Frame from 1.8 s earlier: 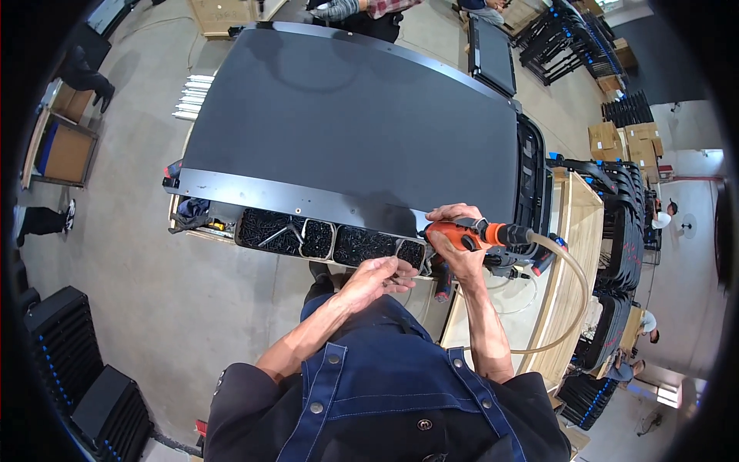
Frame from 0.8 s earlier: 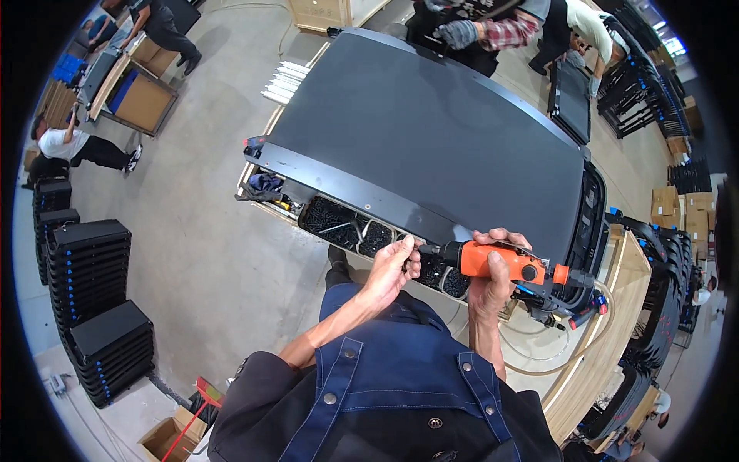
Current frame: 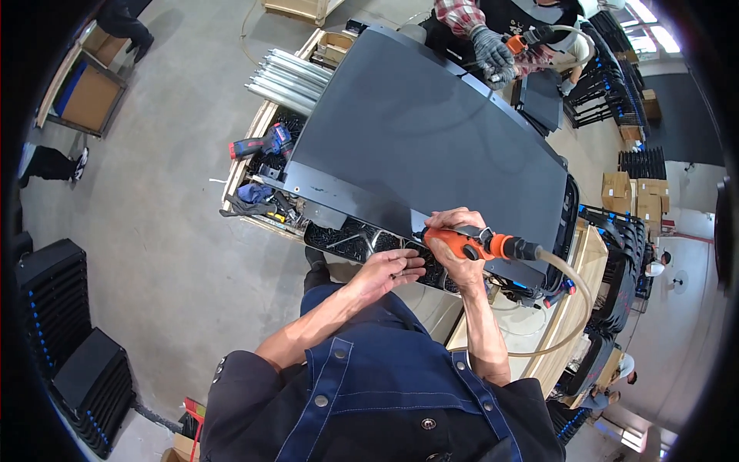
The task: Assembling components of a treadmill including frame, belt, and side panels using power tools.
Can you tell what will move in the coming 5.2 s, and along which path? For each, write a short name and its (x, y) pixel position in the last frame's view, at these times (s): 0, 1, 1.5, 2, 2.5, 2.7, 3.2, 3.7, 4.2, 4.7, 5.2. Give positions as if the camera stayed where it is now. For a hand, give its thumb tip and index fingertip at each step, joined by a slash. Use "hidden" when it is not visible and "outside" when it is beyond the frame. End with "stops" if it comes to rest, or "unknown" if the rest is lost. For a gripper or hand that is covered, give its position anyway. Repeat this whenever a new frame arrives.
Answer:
orange pneumatic screwdriver: (470, 244) (494, 245) (438, 220) (310, 172) (332, 190) (439, 264) (504, 345) (511, 304) (501, 295) stops
left hand: (404, 257)/(417, 254) (379, 255)/(387, 253) (329, 214)/(344, 214) (301, 192)/(320, 205) (324, 240)/(344, 236) (346, 268)/(364, 259) (415, 264)/(417, 259) (393, 268)/(389, 263) (417, 302)/(412, 298) (543, 340)/(539, 337) (539, 352)/(541, 349)
right hand: (429, 236)/(446, 221) (494, 238)/(499, 215) (437, 211)/(449, 184) (285, 182)/(292, 152) (311, 199)/(324, 161) (412, 258)/(440, 238) (499, 336)/(505, 337) (506, 302)/(512, 301) (498, 302)/(507, 299) (544, 356)/(540, 351) (470, 370)/(457, 376)

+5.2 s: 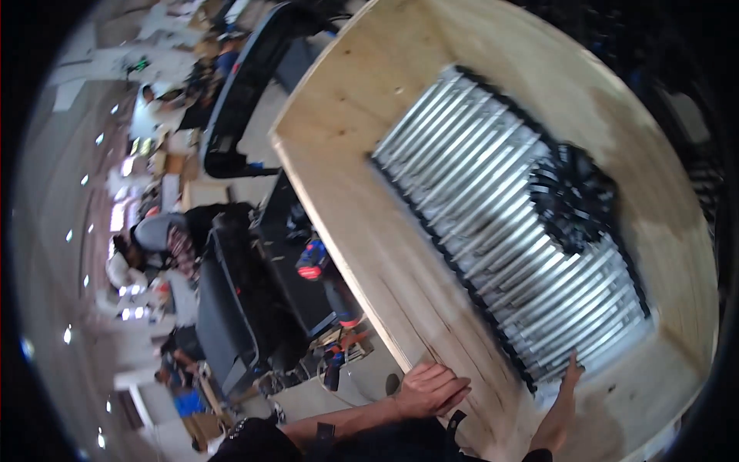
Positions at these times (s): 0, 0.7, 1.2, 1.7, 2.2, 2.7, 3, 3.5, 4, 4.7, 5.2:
silver roller with black pulley: hidden (613, 337) (233, 402) (232, 387) (247, 371) (256, 376) (263, 389) (256, 405) (257, 413) (205, 348) (190, 264)
small black drive belt loop: hidden hidden hidden hidden (340, 262) (242, 343) (231, 372) (243, 380) (243, 391) (199, 304) (196, 219)
left hand: (464, 385)/(464, 376) (472, 386)/(464, 379) (180, 410)/(189, 397) (226, 390)/(240, 382) (242, 368)/(254, 362) (244, 373)/(259, 353) (251, 382)/(258, 359) (242, 392)/(253, 365) (233, 396)/(252, 380) (189, 309)/(195, 300) (193, 277)/(192, 277)
right hand: (575, 350)/(576, 359) (578, 382)/(578, 386) (305, 434)/(317, 422) (310, 281)/(314, 271) (343, 267)/(345, 261) (239, 341)/(246, 339) (227, 372)/(235, 369) (241, 393)/(247, 393) (247, 404)/(251, 397) (205, 315)/(201, 290) (184, 224)/(202, 218)

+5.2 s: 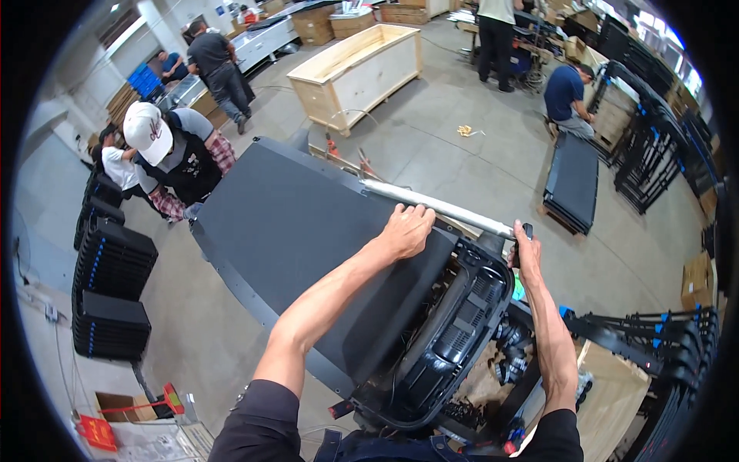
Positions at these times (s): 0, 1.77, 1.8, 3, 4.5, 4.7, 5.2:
silver roller with black pulley: (445, 209) (424, 329) (421, 331) (423, 335) hidden hidden hidden
left hand: (428, 226)/(426, 219) (361, 413)/(356, 411) (359, 413)/(354, 412) (366, 403)/(358, 395) (363, 393)/(371, 394) (366, 393)/(372, 393) (363, 391)/(366, 389)
right hand: (518, 221)/(515, 235) (481, 245)/(484, 260) (481, 244)/(482, 259) (442, 385)/(450, 384) (390, 416)/(394, 418) (384, 411)/(389, 413) (428, 430)/(440, 426)

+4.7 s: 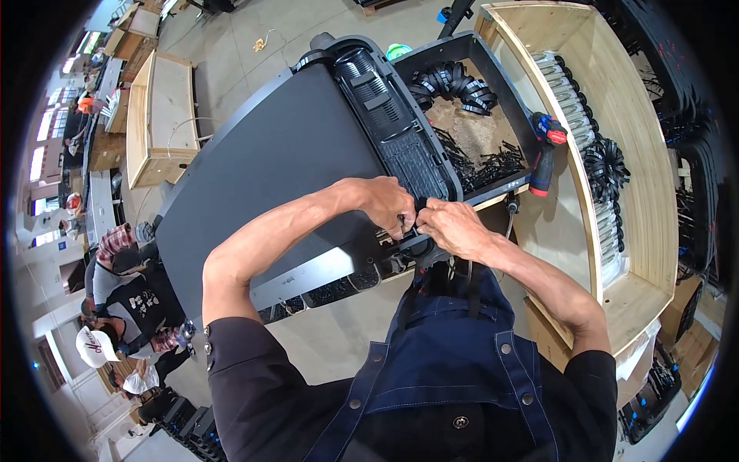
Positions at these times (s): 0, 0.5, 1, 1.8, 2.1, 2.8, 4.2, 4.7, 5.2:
blue and red cordless drill with long bit: (545, 147) (545, 147) (565, 164) (531, 220) (531, 210) (525, 195) (537, 133) (544, 142) (544, 142)
left hand: (396, 238)/(401, 233) (391, 240)/(392, 235) (398, 239)/(397, 235) (391, 236)/(392, 237) (391, 236)/(391, 236) (421, 230)/(424, 209) (338, 230)/(321, 217) (339, 264)/(321, 245) (251, 283)/(240, 273)
right hand: (425, 230)/(431, 227) (475, 197)/(478, 182) (549, 172)/(557, 163) (524, 249)/(518, 236) (523, 239)/(519, 228) (521, 225)/(515, 214) (538, 169)/(552, 151) (441, 277)/(441, 265) (382, 215)/(382, 209)

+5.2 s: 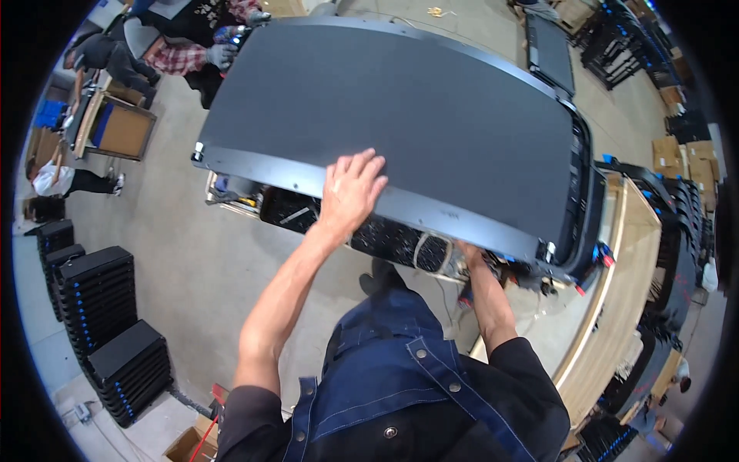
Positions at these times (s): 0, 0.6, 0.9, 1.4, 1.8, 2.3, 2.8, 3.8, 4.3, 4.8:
treadmill deck with black belt: (398, 129) (398, 129) (398, 129) (398, 129) (398, 129) (446, 154) (437, 118) (425, 134) stops
blue and red cordless drill: (468, 293) (468, 293) (468, 293) (468, 293) (468, 293) (468, 293) (468, 293) (468, 293) (466, 270) (466, 290)
left hand: (374, 184)/(372, 165) (344, 200)/(347, 178) (342, 200)/(345, 178) (361, 207)/(356, 175) (311, 210)/(332, 189) (222, 57)/outside outside (340, 125)/(343, 104) (383, 245)/(383, 241) (404, 269)/(403, 261)
right hand: (453, 224)/(459, 219) (451, 275)/(451, 268) (457, 273)/(454, 264) (448, 235)/(435, 224) (440, 224)/(435, 216) (463, 231)/(463, 234) (435, 184)/(426, 181) (464, 260)/(456, 251) (449, 288)/(475, 281) (466, 310)/(472, 292)

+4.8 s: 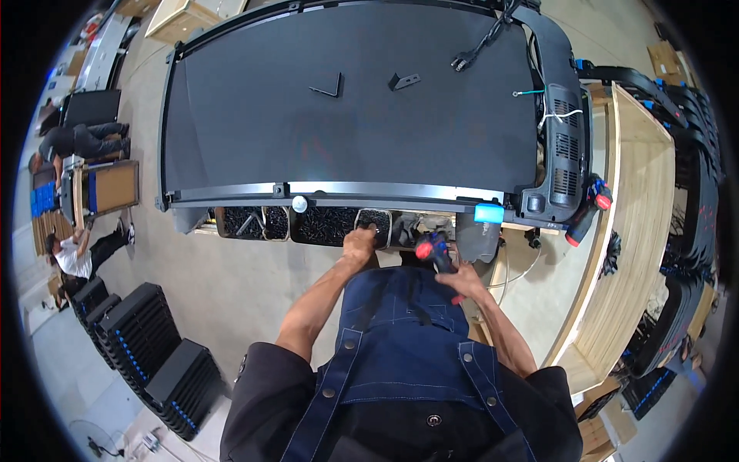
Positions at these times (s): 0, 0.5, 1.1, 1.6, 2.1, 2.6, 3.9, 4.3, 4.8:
blue and red cordless drill: (438, 256) (445, 262) (439, 263) (443, 257) (457, 242) (501, 261) (517, 216) (510, 208) (498, 206)
black L-shaped bracket: (331, 89) (331, 89) (331, 89) (331, 89) (331, 89) (357, 86) (459, 188) (460, 190) hidden
left hand: (372, 238)/(371, 229) (368, 228)/(368, 226) (354, 246)/(365, 240) (356, 241)/(367, 234) (357, 176)/(370, 170) (348, 90)/(351, 86) (456, 180)/(455, 174) (457, 179)/(455, 175) (461, 185)/(462, 181)
right hand: (438, 278)/(451, 255) (442, 287)/(443, 269) (429, 290)/(426, 265) (427, 288)/(427, 253) (427, 271)/(427, 241) (473, 277)/(477, 250) (519, 246)/(525, 238) (518, 242)/(520, 225) (513, 226)/(515, 208)

